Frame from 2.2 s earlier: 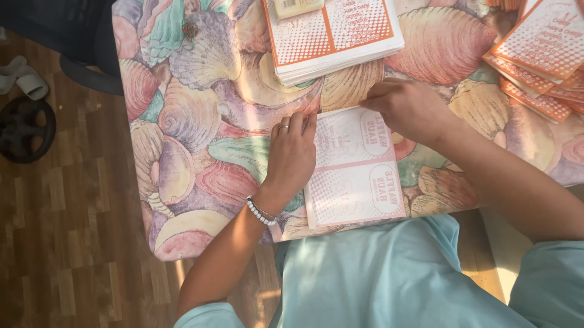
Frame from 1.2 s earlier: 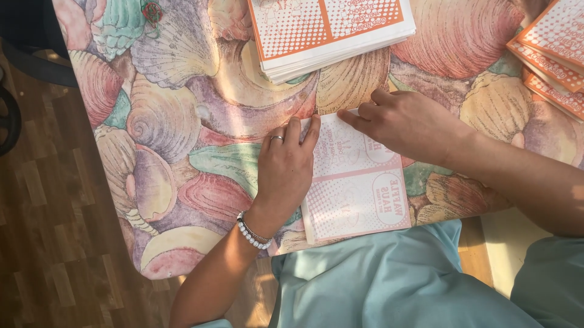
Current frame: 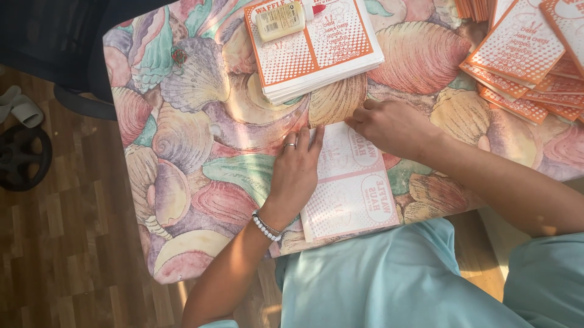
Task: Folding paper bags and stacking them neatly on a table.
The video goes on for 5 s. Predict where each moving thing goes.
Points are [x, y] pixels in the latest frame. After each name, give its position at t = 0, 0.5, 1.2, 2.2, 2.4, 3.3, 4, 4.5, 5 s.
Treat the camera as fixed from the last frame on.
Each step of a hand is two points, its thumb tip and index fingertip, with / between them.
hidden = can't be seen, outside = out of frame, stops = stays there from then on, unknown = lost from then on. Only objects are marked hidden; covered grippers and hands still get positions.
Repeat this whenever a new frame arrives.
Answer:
orange and white Waffle Haus paper bag: [348, 178] [346, 178] [341, 180] [341, 181] [341, 179] [357, 116] [356, 138] [334, 135] [326, 111]
left hand: [305, 155]/[321, 127] [306, 151]/[326, 126] [290, 154]/[299, 136] [296, 148]/[303, 134] [307, 150]/[304, 136] [310, 116]/[302, 99] [303, 119]/[304, 113] [293, 110]/[288, 103] [324, 111]/[286, 61]
right hand: [364, 126]/[362, 128] [374, 123]/[371, 127] [368, 127]/[365, 128] [321, 141]/[324, 143] [366, 129]/[370, 133] [369, 109]/[379, 95] [379, 125]/[375, 114] [397, 150]/[374, 83] [324, 107]/[330, 36]

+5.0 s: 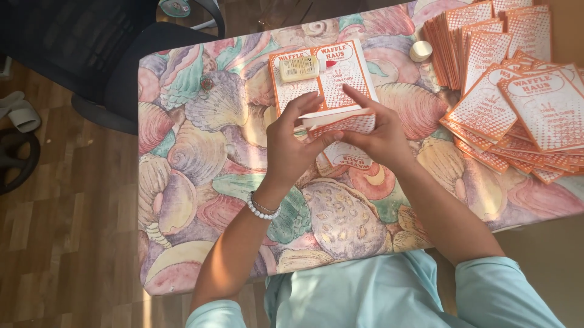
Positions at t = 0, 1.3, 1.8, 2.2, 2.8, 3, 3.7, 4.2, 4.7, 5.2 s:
orange and white Waffle Haus paper bag: [341, 137] [343, 142] [323, 139] [333, 144] [336, 137] [337, 138] [338, 154] [327, 133] [340, 130] [346, 164]
left hand: [342, 134]/[316, 94] [320, 122]/[327, 117] [312, 115]/[318, 114] [314, 117]/[319, 115] [313, 120]/[317, 115] [318, 121]/[321, 116] [315, 118]/[315, 114] [304, 112]/[301, 107] [289, 130]/[288, 121] [324, 189]/[328, 167]
right hand: [338, 135]/[348, 82] [343, 143]/[359, 102] [339, 160]/[343, 149] [354, 149]/[362, 116] [366, 130]/[370, 124] [368, 131]/[373, 126] [350, 125]/[359, 109] [305, 144]/[311, 137] [345, 148]/[349, 149] [337, 193]/[339, 193]

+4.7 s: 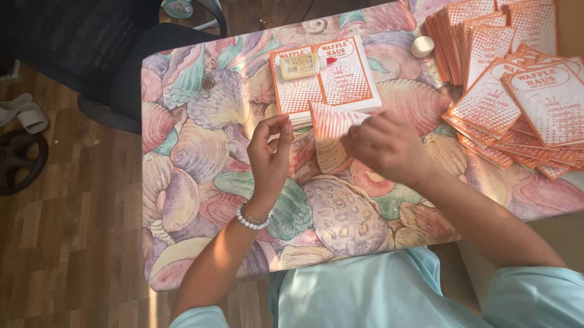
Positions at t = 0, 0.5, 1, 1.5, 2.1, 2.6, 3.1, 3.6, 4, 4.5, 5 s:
orange and white Waffle Haus paper bag: [339, 125] [348, 162] [348, 163] [347, 163] [347, 164] [347, 167] [348, 164] [342, 163] [349, 163] [362, 166] [390, 112]
left hand: [288, 125]/[287, 116] [324, 184]/[328, 163] [323, 185]/[330, 161] [323, 185]/[329, 160] [325, 186]/[332, 159] [322, 184]/[327, 157] [322, 186]/[334, 164] [324, 185]/[326, 159] [322, 187]/[325, 160] [340, 153]/[338, 147] [355, 113]/[358, 114]
right hand: [344, 143]/[348, 144] [337, 188]/[339, 188] [361, 183]/[359, 182] [367, 182]/[367, 180] [367, 170]/[361, 167] [359, 143]/[353, 141] [372, 188]/[361, 186] [343, 162]/[335, 145] [388, 143]/[377, 132] [407, 125]/[411, 102] [409, 132]/[463, 95]

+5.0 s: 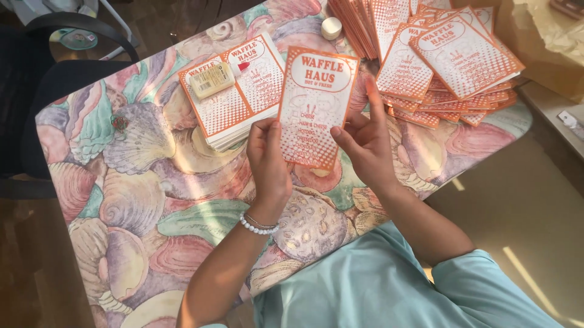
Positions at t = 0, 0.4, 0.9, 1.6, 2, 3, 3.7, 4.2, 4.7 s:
orange and white Waffle Haus paper bag: [315, 108] [444, 45] [409, 60] stops
left hand: [274, 123]/[278, 123] [240, 127]/[230, 114] [218, 141]/[217, 136] [215, 132]/[188, 116] [212, 130]/[209, 132] [214, 126]/[212, 126] [215, 126]/[211, 124] [209, 128]/[193, 105] [210, 121]/[205, 122]
right hand: [332, 128]/[371, 78] [470, 41]/outside [248, 127]/[236, 103] [227, 118]/[229, 113] [236, 108]/[232, 117] [229, 123]/[232, 115] [230, 120]/[233, 116] [222, 116]/[221, 85] [219, 87]/[207, 72]

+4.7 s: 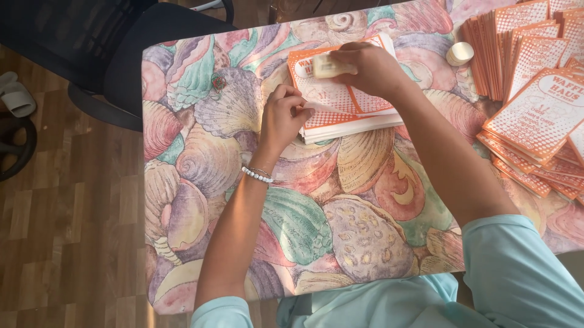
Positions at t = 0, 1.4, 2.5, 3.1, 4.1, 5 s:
orange and white Waffle Haus paper bag: [347, 84] [354, 137] [353, 135] [348, 146] [375, 212] [371, 206]
left hand: [313, 110]/[307, 109] [298, 135]/[297, 131] [297, 144]/[303, 138] [298, 146]/[302, 149] [321, 174]/[323, 169] [312, 175]/[320, 175]
right hand: [335, 79]/[330, 61] [376, 144]/[389, 123] [388, 143]/[399, 125] [341, 129]/[348, 100] [353, 167]/[351, 165] [369, 164]/[361, 164]

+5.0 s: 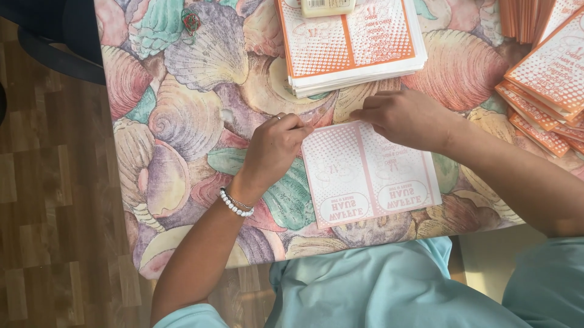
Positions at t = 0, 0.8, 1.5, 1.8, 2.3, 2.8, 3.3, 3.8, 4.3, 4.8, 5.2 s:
left hand: [302, 134]/[310, 133] [309, 140]/[314, 140] [305, 140]/[314, 134] [298, 139]/[300, 139] [319, 157]/[328, 130] [330, 153]/[332, 131] [332, 153]/[352, 124] [337, 149]/[360, 123] [350, 152]/[358, 131] [349, 150]/[366, 124] [352, 148]/[371, 122]
right hand: [367, 120]/[358, 120] [368, 132]/[353, 127] [368, 131]/[338, 127] [369, 133]/[342, 129] [370, 137]/[355, 129] [373, 138]/[360, 128] [391, 132]/[374, 126] [405, 128]/[395, 123] [398, 129]/[382, 120] [403, 123]/[396, 121] [413, 121]/[411, 121]

